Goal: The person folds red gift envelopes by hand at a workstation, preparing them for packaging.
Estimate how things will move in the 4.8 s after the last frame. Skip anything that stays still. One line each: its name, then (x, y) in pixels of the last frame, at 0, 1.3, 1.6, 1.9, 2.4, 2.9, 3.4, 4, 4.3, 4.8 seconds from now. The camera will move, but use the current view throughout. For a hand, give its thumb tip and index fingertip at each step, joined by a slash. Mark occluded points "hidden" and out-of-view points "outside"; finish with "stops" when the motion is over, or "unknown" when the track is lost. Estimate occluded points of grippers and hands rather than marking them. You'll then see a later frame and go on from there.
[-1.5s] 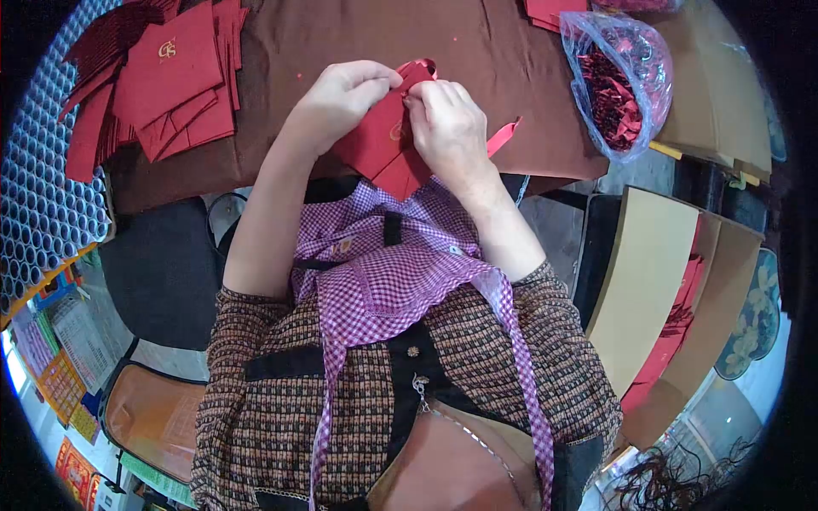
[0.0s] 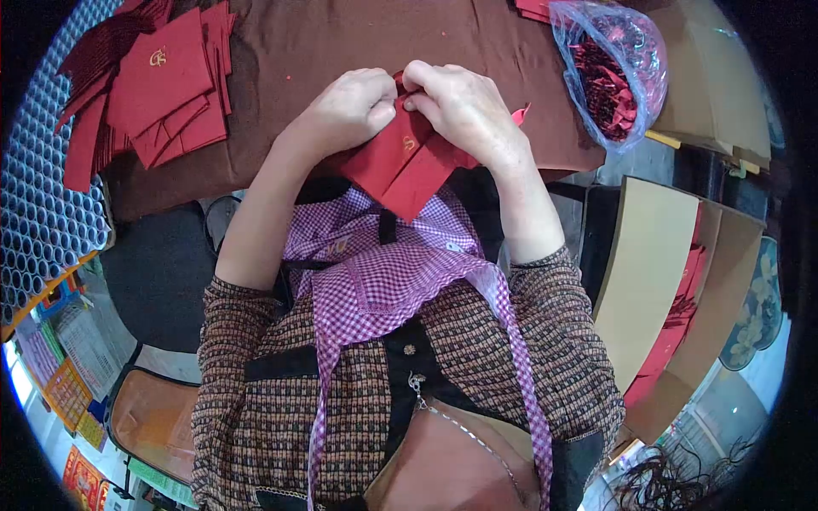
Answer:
red paper gift bag with gold logo: (406, 147) (409, 133) (407, 134) (407, 135) (405, 139) (413, 128) (410, 123) stops
red satin ribbon: (514, 121) (478, 155) (477, 153) (472, 157) (464, 133) (454, 108) (442, 81) (442, 82) (435, 80) (429, 82)
left hand: (386, 101)/(384, 97) (352, 129)/(356, 101) (351, 139)/(355, 104) (354, 131)/(348, 114) (359, 126)/(359, 104) (373, 123)/(374, 111) (369, 113)/(370, 98) (372, 113)/(369, 99) (373, 117)/(368, 100) (373, 119)/(370, 109)
right hand: (414, 98)/(417, 85) (538, 101)/(556, 112) (529, 98)/(541, 102) (543, 81)/(536, 74) (396, 104)/(399, 93) (415, 84)/(409, 67) (404, 108)/(395, 93) (395, 109)/(402, 103) (389, 111)/(400, 107) (388, 113)/(396, 113)

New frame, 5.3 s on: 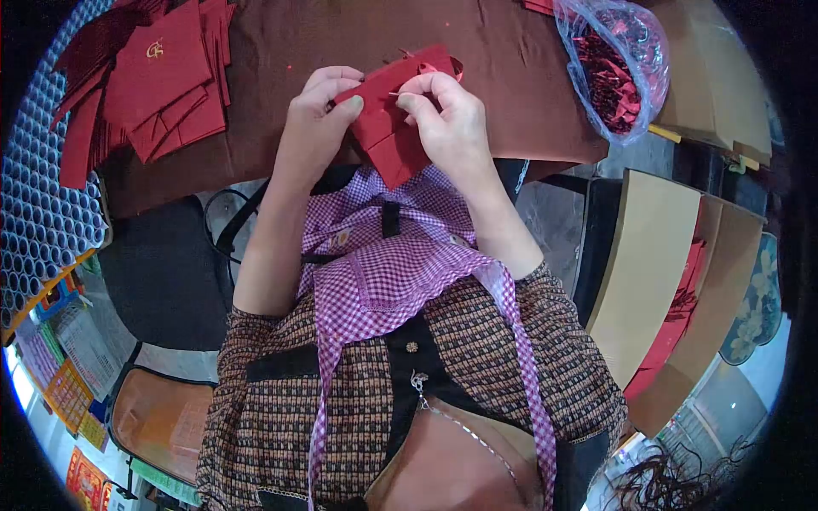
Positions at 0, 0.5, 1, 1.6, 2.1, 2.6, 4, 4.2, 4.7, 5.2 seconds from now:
red paper gift bag with gold logo: (399, 118) (402, 119) (407, 122) (408, 128) (414, 128) (407, 120) (407, 115) (408, 120) (407, 118) (397, 124)
red satin ribbon: (432, 70) (441, 70) (449, 75) (451, 83) (453, 84) (438, 79) (436, 80) (434, 85) (436, 88) (426, 93)
left hand: (357, 103)/(361, 89) (360, 101)/(370, 90) (361, 105)/(375, 91) (370, 107)/(378, 91) (371, 98)/(382, 91) (373, 100)/(375, 89) (368, 102)/(367, 93) (370, 104)/(369, 99) (359, 104)/(363, 95) (356, 108)/(361, 101)
right hand: (406, 97)/(404, 93) (404, 94)/(406, 89) (400, 99)/(405, 96) (395, 102)/(405, 103) (393, 105)/(406, 107) (386, 103)/(398, 106) (383, 103)/(394, 103) (384, 101)/(394, 101) (384, 105)/(390, 102) (372, 103)/(381, 102)

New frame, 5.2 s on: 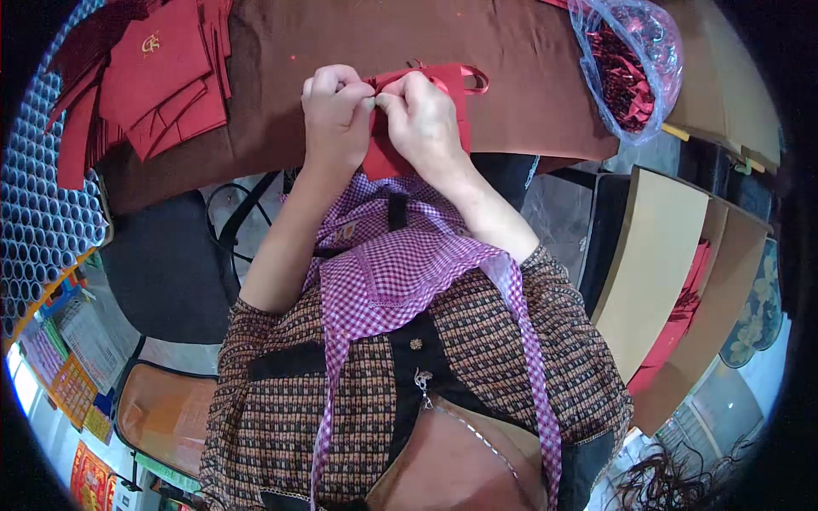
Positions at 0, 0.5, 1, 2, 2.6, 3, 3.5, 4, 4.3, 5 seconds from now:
red paper gift bag with gold logo: (409, 118) (412, 113) (418, 112) (416, 115) (420, 114) (410, 111) (408, 102) stops
red satin ribbon: (440, 86) (442, 83) (446, 84) (446, 87) (451, 88) (414, 106) (411, 100) (440, 73) (437, 65) (437, 67)
left hand: (367, 101)/(371, 93) (365, 98)/(363, 87) (369, 97)/(367, 88) (370, 100)/(370, 90) (369, 105)/(368, 92) (368, 93)/(367, 74) (391, 90)/(390, 74) (368, 95)/(367, 90) (352, 71)/(349, 56) (358, 74)/(356, 62)
right hand: (383, 96)/(392, 94) (386, 98)/(388, 91) (387, 97)/(394, 92) (386, 102)/(398, 101) (390, 104)/(403, 94) (412, 91)/(402, 84) (413, 85)/(406, 76) (399, 109)/(402, 100) (391, 81)/(399, 78) (383, 82)/(396, 80)

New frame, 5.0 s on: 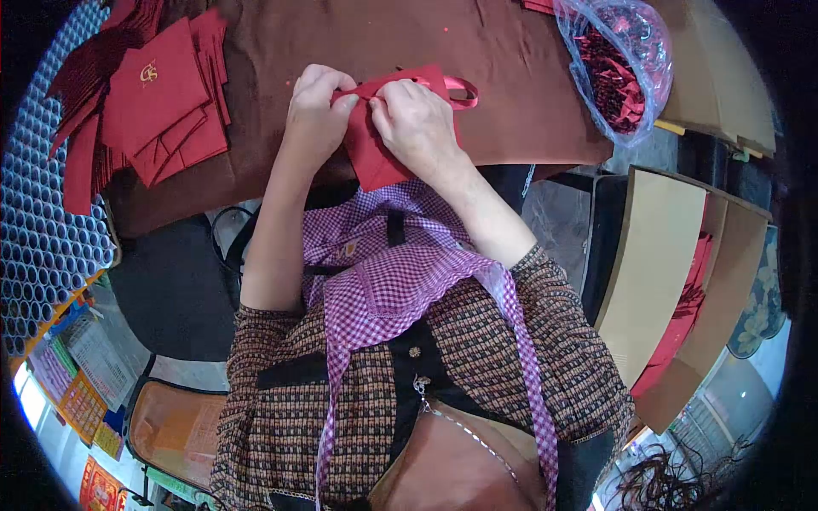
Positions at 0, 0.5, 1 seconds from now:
red satin ribbon: (426, 86) (431, 95) (442, 91)

